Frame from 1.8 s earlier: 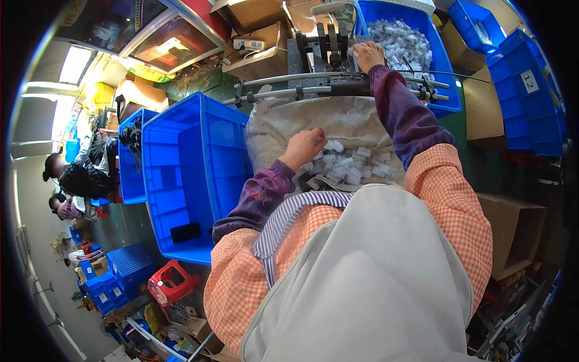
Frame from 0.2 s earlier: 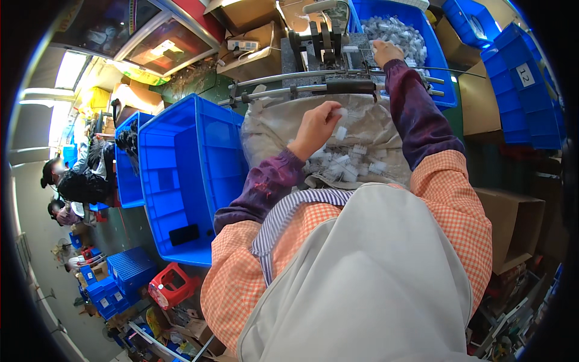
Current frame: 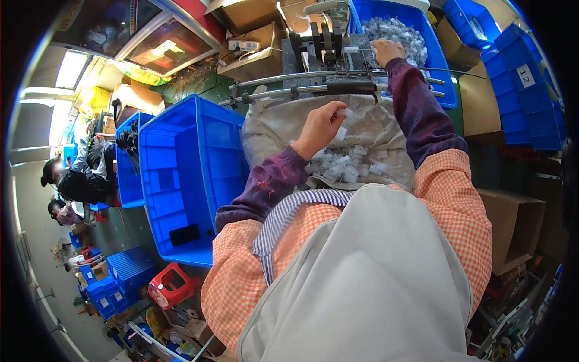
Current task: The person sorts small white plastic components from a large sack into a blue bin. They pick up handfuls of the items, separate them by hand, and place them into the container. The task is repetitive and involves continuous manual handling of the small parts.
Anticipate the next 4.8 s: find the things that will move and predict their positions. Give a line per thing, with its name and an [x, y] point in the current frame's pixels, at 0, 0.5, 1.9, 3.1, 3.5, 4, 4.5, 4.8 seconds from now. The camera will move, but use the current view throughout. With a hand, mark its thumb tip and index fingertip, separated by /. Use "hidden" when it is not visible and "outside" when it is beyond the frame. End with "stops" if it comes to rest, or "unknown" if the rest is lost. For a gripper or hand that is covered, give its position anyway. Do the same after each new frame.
small white bristle brush: [342, 112] [343, 112] [350, 50] hidden hidden hidden hidden hidden
small white bristle brush: [341, 134] [340, 133] [331, 126] [339, 107] [348, 80] [347, 51] stops
left hand: [344, 117]/[342, 107] [343, 116]/[341, 105] [329, 130]/[331, 121] [335, 112]/[334, 103] [340, 111]/[333, 95] [324, 152]/[325, 143] [319, 133]/[325, 120] [317, 128]/[322, 114]
right hand: [378, 49]/[374, 46] [416, 51]/[425, 50] [356, 51]/[357, 48] [388, 45]/[390, 44] [350, 79]/[345, 75] [353, 52]/[349, 48] [349, 50]/[347, 47] [357, 54]/[360, 50]

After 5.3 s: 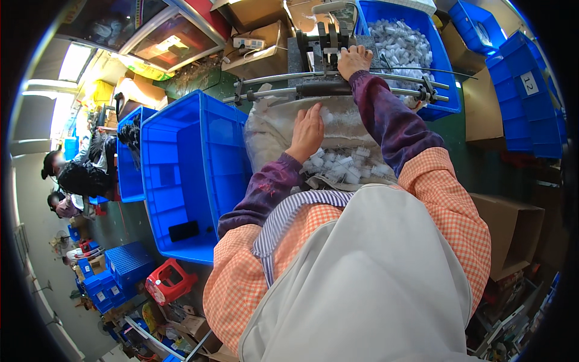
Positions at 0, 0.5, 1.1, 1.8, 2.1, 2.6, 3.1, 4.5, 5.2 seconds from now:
small white bristle brush: [331, 52] [356, 51] hidden hidden hidden hidden hidden hidden hidden
small white bristle brush: [327, 116] [335, 125] [338, 116] [363, 55] [354, 53] [353, 53] [351, 52] [353, 52] hidden
small white bristle brush: hidden [328, 132] [334, 132] hidden hidden hidden hidden [330, 117] [347, 90]
left hand: [319, 119]/[319, 106] [316, 122]/[317, 114] [309, 123]/[309, 114] [341, 139]/[340, 129] [337, 134]/[338, 125] [337, 129]/[336, 121] [336, 129]/[334, 122] [328, 115]/[326, 111] [340, 97]/[336, 87]
right hand: [341, 56]/[345, 53] [373, 53]/[371, 50] [366, 111]/[361, 104] [366, 59]/[364, 55] [360, 54]/[358, 51] [358, 54]/[357, 51] [356, 53]/[356, 50] [363, 56]/[365, 53] [356, 90]/[349, 85]

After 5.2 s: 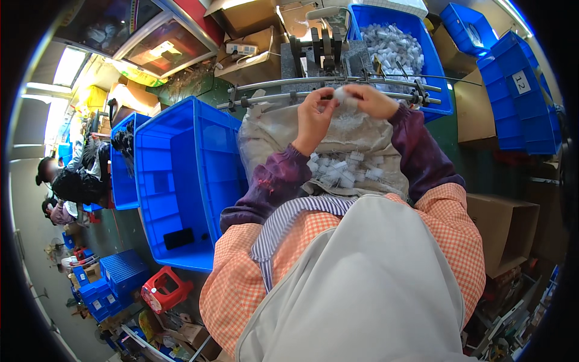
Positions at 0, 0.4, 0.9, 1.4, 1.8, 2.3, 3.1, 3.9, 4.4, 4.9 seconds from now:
small white bristle brush: [341, 95] [346, 56] [345, 56] [345, 56] [347, 56] [328, 56] hidden hidden hidden hidden
small white bristle brush: hidden [325, 140] [324, 140] [323, 140] [324, 142] [322, 136] [341, 100] [344, 56] [347, 56] [329, 56]
left hand: [335, 102]/[331, 92] [321, 127]/[330, 130] [321, 130]/[330, 132] [322, 131]/[329, 133] [323, 134]/[329, 132] [321, 128]/[323, 126] [331, 100]/[332, 97] [318, 168]/[316, 164] [309, 155]/[312, 152] [313, 131]/[317, 127]
right hand: [350, 94]/[343, 90] [353, 57]/[351, 56] [352, 58]/[351, 55] [349, 57]/[347, 54] [355, 62]/[360, 59] [340, 62]/[342, 58] [355, 87]/[349, 83] [350, 57]/[348, 54] [354, 62]/[359, 58] [339, 61]/[343, 58]

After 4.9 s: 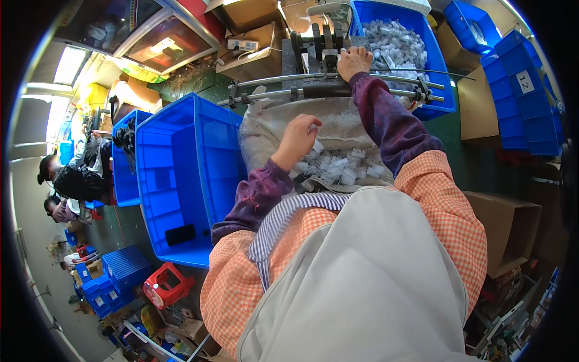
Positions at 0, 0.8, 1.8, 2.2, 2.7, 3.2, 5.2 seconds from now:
small white bristle brush: [314, 129] [342, 97] [350, 52] [336, 52] [352, 53] hidden hidden
small white bristle brush: hidden hidden hidden hidden [324, 115] [342, 104] [327, 52]
left hand: [314, 128]/[319, 124] [334, 100]/[333, 96] [322, 155]/[328, 149] [328, 141]/[339, 130] [326, 120]/[324, 111] [338, 106]/[333, 100] [320, 139]/[320, 135]
right hand: [341, 57]/[345, 55] [357, 86]/[351, 80] [358, 55]/[359, 51] [344, 58]/[349, 54] [360, 56]/[361, 55] [374, 68]/[372, 64] [338, 57]/[341, 54]

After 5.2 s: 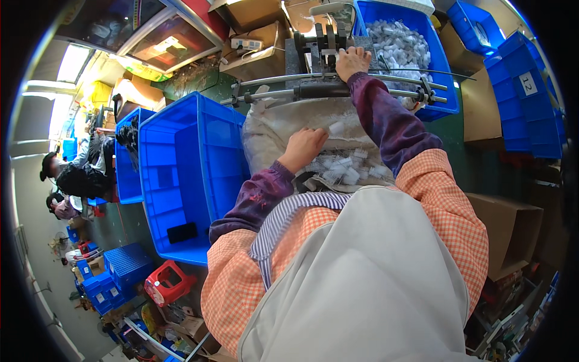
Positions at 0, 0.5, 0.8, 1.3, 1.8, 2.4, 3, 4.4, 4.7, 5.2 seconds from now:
small white bristle brush: [329, 52] [363, 46] hidden hidden hidden hidden hidden hidden hidden hidden
small white bristle brush: [336, 129] [348, 106] [354, 88] [355, 52] [349, 52] [349, 52] [348, 51] [363, 48] hidden hidden
small white bristle brush: hidden hidden hidden hidden hidden [315, 131] [316, 133] [334, 119] [343, 114] [353, 53]
left hand: [322, 139]/[322, 135] [340, 121]/[348, 127] [350, 107]/[362, 115] [318, 153]/[312, 142] [312, 151]/[311, 145] [313, 138]/[312, 128] [315, 139]/[316, 130] [329, 121]/[328, 114] [337, 116]/[337, 109] [333, 125]/[329, 117]
right hand: [341, 57]/[344, 55] [382, 52]/[382, 50] [376, 74]/[372, 74] [360, 55]/[357, 54] [357, 55]/[354, 51] [354, 53]/[354, 51] [356, 55]/[351, 50] [382, 51]/[381, 49] [400, 66]/[400, 60] [360, 57]/[357, 54]

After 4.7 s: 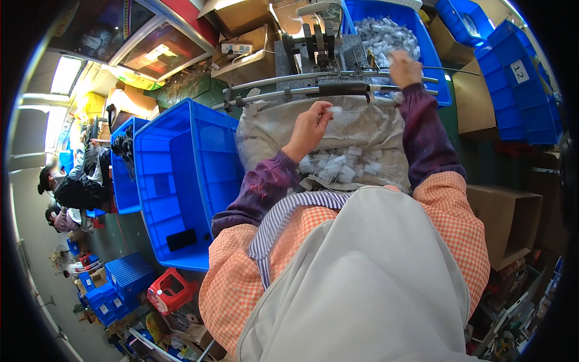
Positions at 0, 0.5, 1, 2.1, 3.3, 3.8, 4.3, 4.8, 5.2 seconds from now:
small white bristle brush: [335, 112] [343, 52] [338, 51] [334, 51] hidden hidden hidden hidden hidden
small white bristle brush: hidden [317, 124] [318, 131] [319, 129] [334, 94] [344, 52] [342, 51] [343, 51] [321, 51]
left hand: [329, 114]/[328, 107] [326, 124]/[321, 116] [324, 133]/[321, 125] [322, 132]/[321, 122] [330, 99]/[326, 91] [317, 172]/[312, 159] [312, 170]/[312, 164] [308, 152]/[311, 145] [310, 143]/[315, 135]
right hand: [390, 62]/[389, 56] [350, 55]/[347, 52] [344, 51]/[344, 48] [341, 58]/[345, 54] [342, 92]/[335, 84] [350, 54]/[348, 50] [348, 53]/[346, 48] [350, 56]/[354, 52] [333, 57]/[335, 53]

